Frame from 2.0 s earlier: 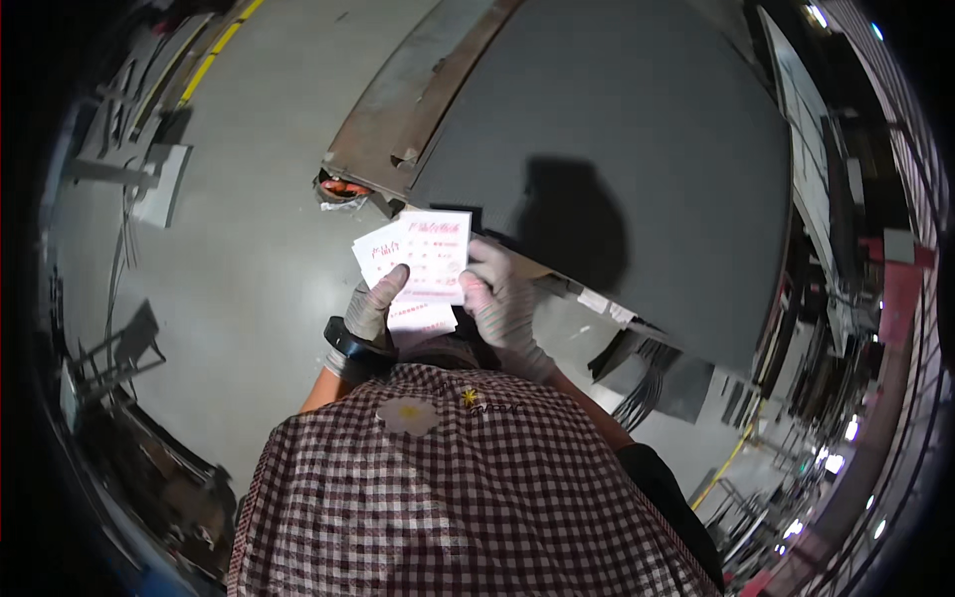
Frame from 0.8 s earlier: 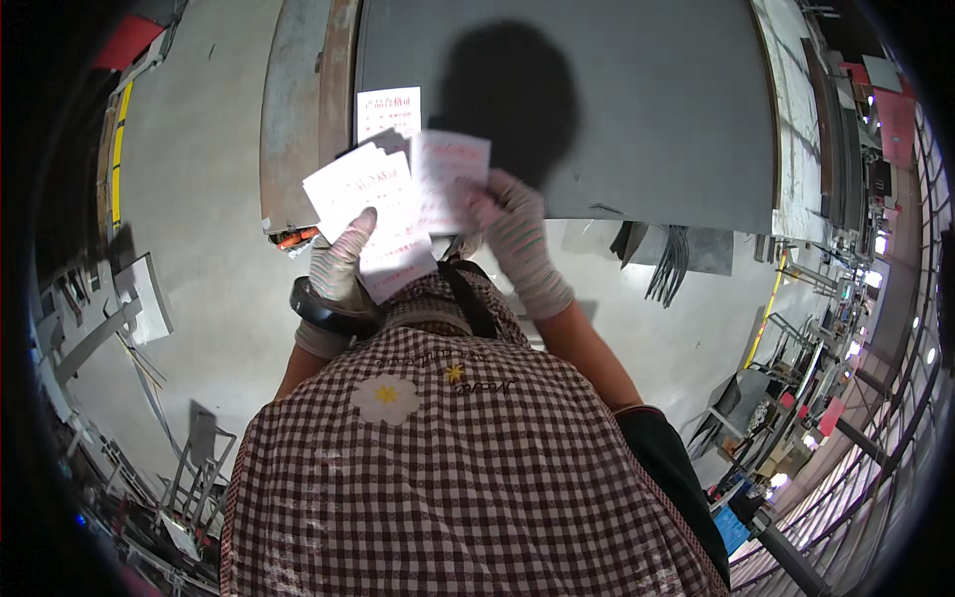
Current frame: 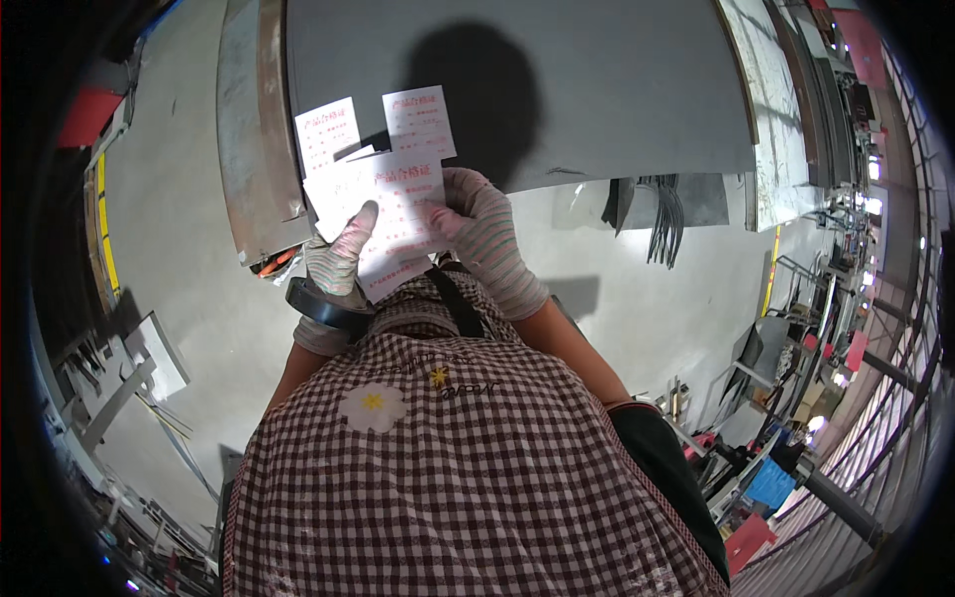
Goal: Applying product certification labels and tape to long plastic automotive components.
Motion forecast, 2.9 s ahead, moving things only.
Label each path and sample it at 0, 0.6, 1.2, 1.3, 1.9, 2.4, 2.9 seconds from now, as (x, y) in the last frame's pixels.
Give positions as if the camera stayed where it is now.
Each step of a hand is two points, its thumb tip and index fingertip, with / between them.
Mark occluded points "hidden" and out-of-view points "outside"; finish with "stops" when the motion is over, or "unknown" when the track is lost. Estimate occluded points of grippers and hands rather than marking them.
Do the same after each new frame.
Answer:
stack of white certification labels: (361, 221) (415, 192) (450, 183) (452, 179) (538, 151) (584, 137) (578, 136)
white label with red print: (409, 197) (499, 122) stops
white label with red print: hidden hidden hidden hidden (608, 135) (627, 128) (629, 129)
left hand: (369, 208)/(365, 182) (416, 188)/(402, 167) (468, 182)/(455, 164) (467, 174)/(451, 160) (541, 141)/(536, 133) (591, 128)/(576, 119) (582, 126)/(573, 119)
right hand: (422, 207)/(428, 182) (497, 164)/(517, 146) (575, 128)/(592, 110) (584, 129)/(608, 113) (621, 146)/(618, 135) (637, 135)/(630, 132) (628, 123)/(641, 107)

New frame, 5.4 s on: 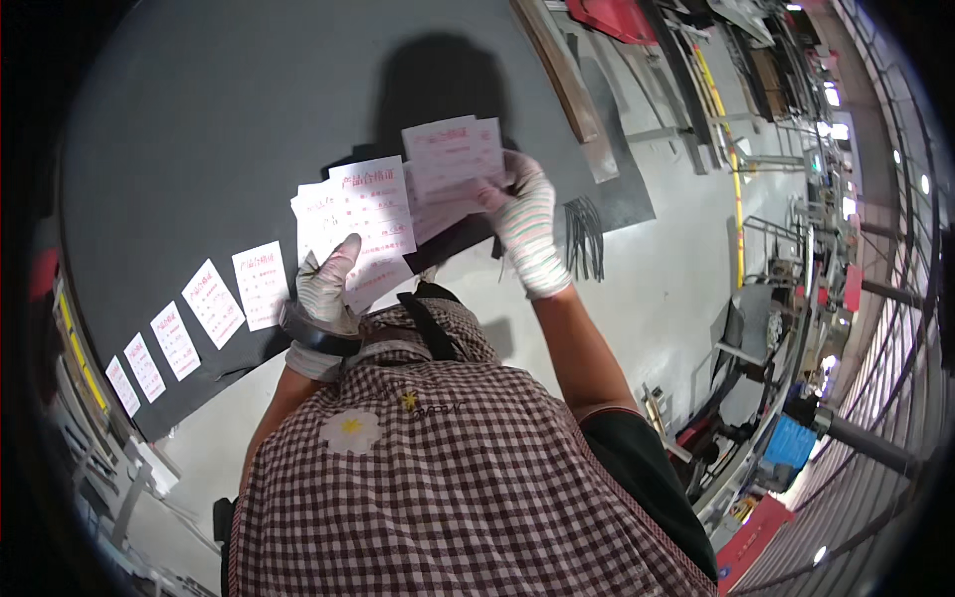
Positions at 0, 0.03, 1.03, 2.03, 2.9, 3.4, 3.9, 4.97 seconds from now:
stack of white certification labels: (355, 224) (359, 218) (374, 339) hidden hidden hidden hidden hidden
white label with red print: (488, 149) (498, 145) (517, 167) hidden hidden hidden hidden hidden
left hand: (359, 240)/(357, 217) (364, 232)/(360, 211) (374, 355)/(379, 332) (365, 540)/(365, 538) (347, 543)/(354, 538) outside/(379, 593) (420, 572)/(420, 566) outside
right hand: (471, 190)/(487, 159) (481, 177)/(501, 148) (406, 351)/(385, 327) (283, 379)/(285, 376) unknown

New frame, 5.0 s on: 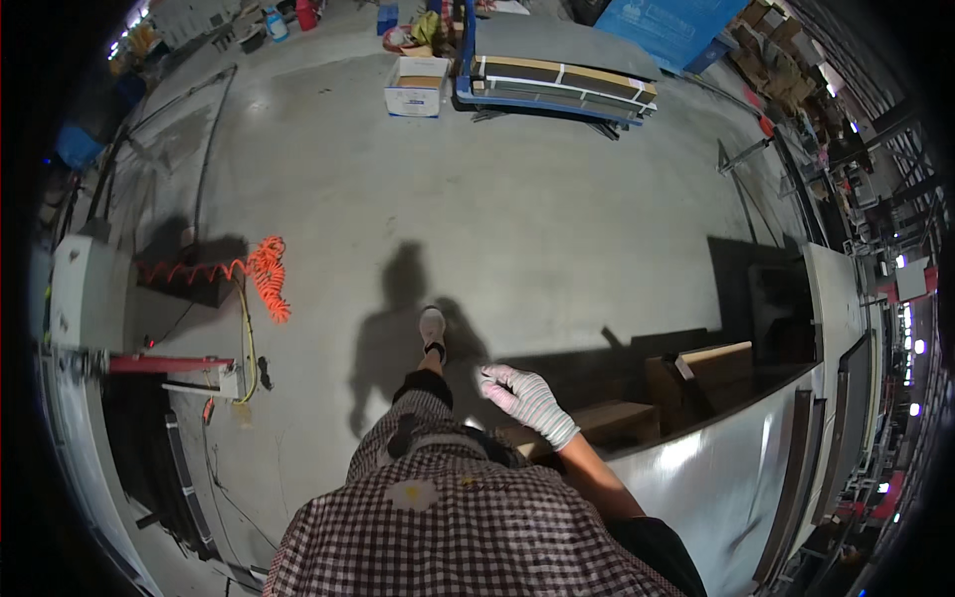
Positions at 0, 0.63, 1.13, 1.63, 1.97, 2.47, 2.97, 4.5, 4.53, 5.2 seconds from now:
large gray flexible sheet: (564, 43) (564, 43) (564, 43) (564, 43) (564, 43) (564, 43) (564, 43) (564, 43) (564, 43) (539, 47)
strapped bundle of long strips with cardboard cover: (564, 73) (564, 73) (564, 73) (564, 73) (547, 72) (562, 73) (567, 84) (532, 74) stops
left hand: (350, 495)/(343, 490) (426, 131)/(421, 132) (472, 108)/(465, 116) (526, 95)/(522, 103) (527, 89)/(517, 103) (508, 81)/(495, 98) (525, 85)/(512, 93) (527, 85)/(545, 94) (531, 83)/(539, 95) (502, 69)/(484, 83)
right hand: (489, 387)/(491, 371) (561, 166)/(563, 172) (543, 76)/(542, 80) (516, 80)/(507, 80) (477, 79)/(473, 79) (494, 75)/(491, 74) (503, 81)/(493, 84) (493, 68)/(480, 69) (491, 68)/(479, 68) (483, 52)/(469, 48)

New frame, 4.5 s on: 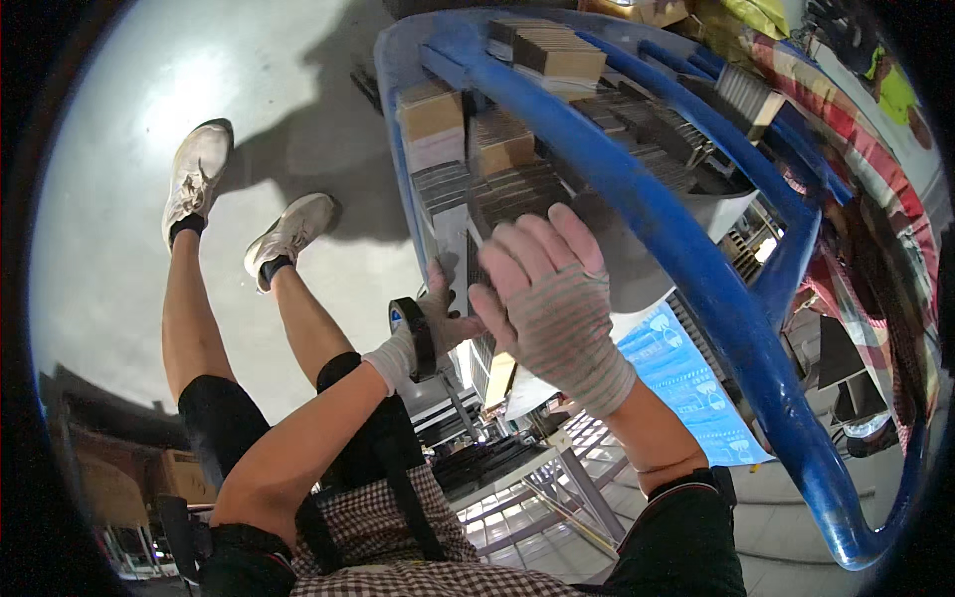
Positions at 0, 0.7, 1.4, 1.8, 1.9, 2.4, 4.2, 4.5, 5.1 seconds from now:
large gray flexible sheet: (634, 281) (578, 326) (645, 364) (661, 427) (666, 427) (696, 419) (730, 383) (725, 363) (760, 380)
strapped bundle of long strips with cardboard cover: (504, 276) (487, 317) stops
left hand: (458, 304)/(443, 278) (492, 272)/(443, 187) (457, 338)/(434, 241) (368, 459)/(342, 391) (371, 470)/(342, 404) (409, 491)/(392, 432) (653, 430)/(636, 381) (671, 434)/(667, 388) (570, 454)/(584, 395)
right hand: (471, 294)/(479, 233) (570, 277)/(625, 212) (668, 402)/(734, 340) (702, 426)/(747, 393) (700, 412)/(748, 397) (740, 411)/(779, 407) (763, 457)/(795, 438) (709, 458)/(734, 434) (723, 446)/(729, 437)

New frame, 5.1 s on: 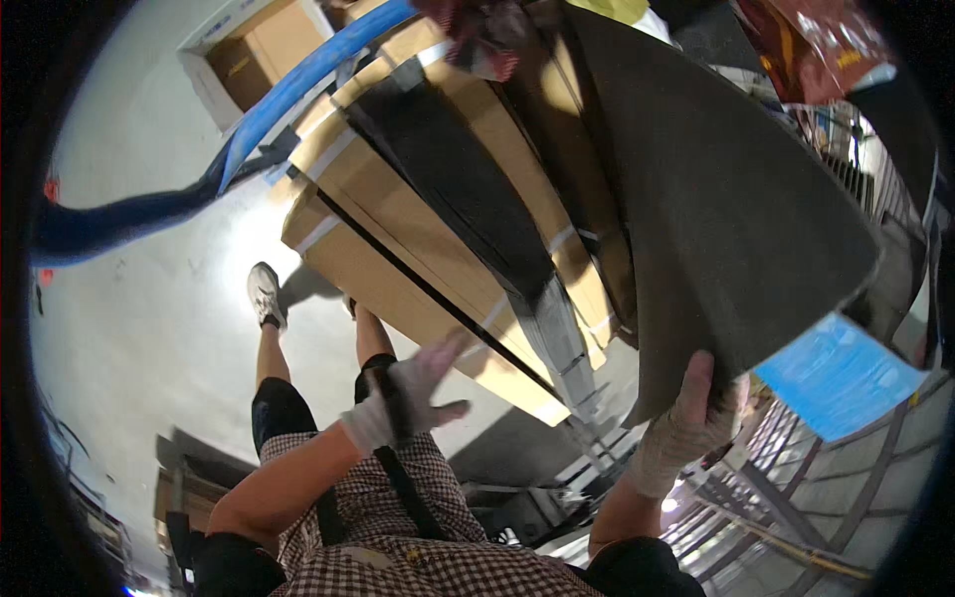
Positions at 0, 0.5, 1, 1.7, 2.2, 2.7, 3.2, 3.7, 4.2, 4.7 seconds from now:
large gray flexible sheet: (716, 209) (756, 247) (720, 260) (477, 236) stops
left hand: (466, 410)/(456, 335) (401, 439)/(397, 386) (419, 466)/(419, 415) (272, 477)/(253, 433) (211, 451)/(192, 412) (130, 325)/(118, 285) (89, 308)/(89, 273) (89, 270)/(90, 240) (85, 255)/(88, 234) (88, 255)/(91, 225)
right hand: (707, 359)/(725, 340) (768, 316)/(792, 297) (720, 333)/(741, 308) (425, 306)/(452, 260) (245, 329)/(261, 292) (186, 271)/(211, 220) (140, 270)/(178, 237) (140, 262)/(178, 227) (135, 249)/(175, 213) (138, 242)/(177, 204)

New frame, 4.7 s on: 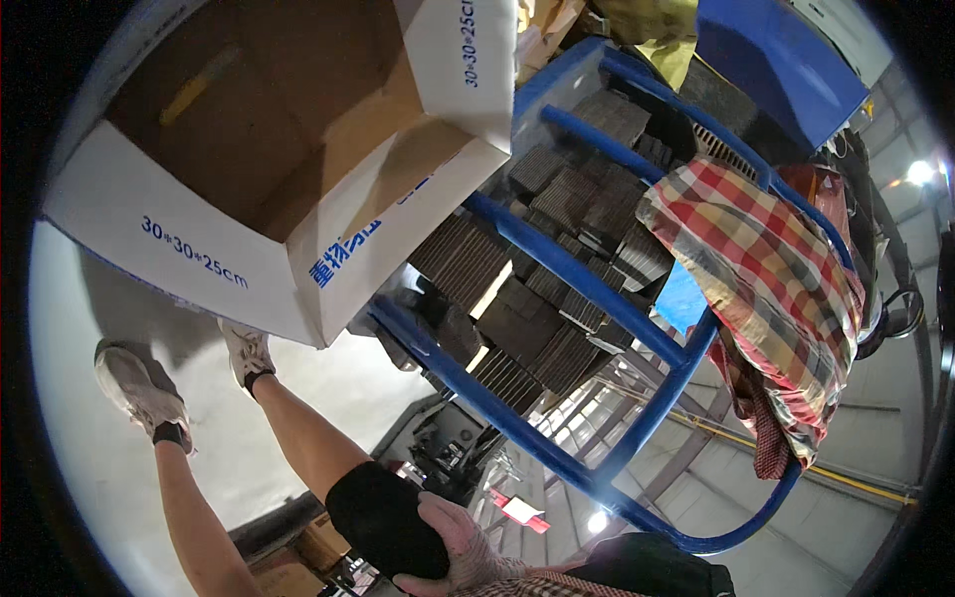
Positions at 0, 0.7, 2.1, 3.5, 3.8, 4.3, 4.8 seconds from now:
large gray flexible sheet: (613, 369) (613, 369) (613, 369) (588, 337) (610, 350) (620, 334) (619, 308)
left hand: outside outside (377, 588)/(354, 585) (537, 356)/(534, 347) (592, 381)/(594, 380) (617, 389)/(621, 383) (611, 388)/(611, 387)
right hand: (404, 572)/(425, 506) (408, 571)/(421, 501) (438, 515)/(423, 504) (532, 445)/(525, 440) (557, 421)/(553, 413) (596, 358)/(583, 349) (603, 357)/(603, 347)

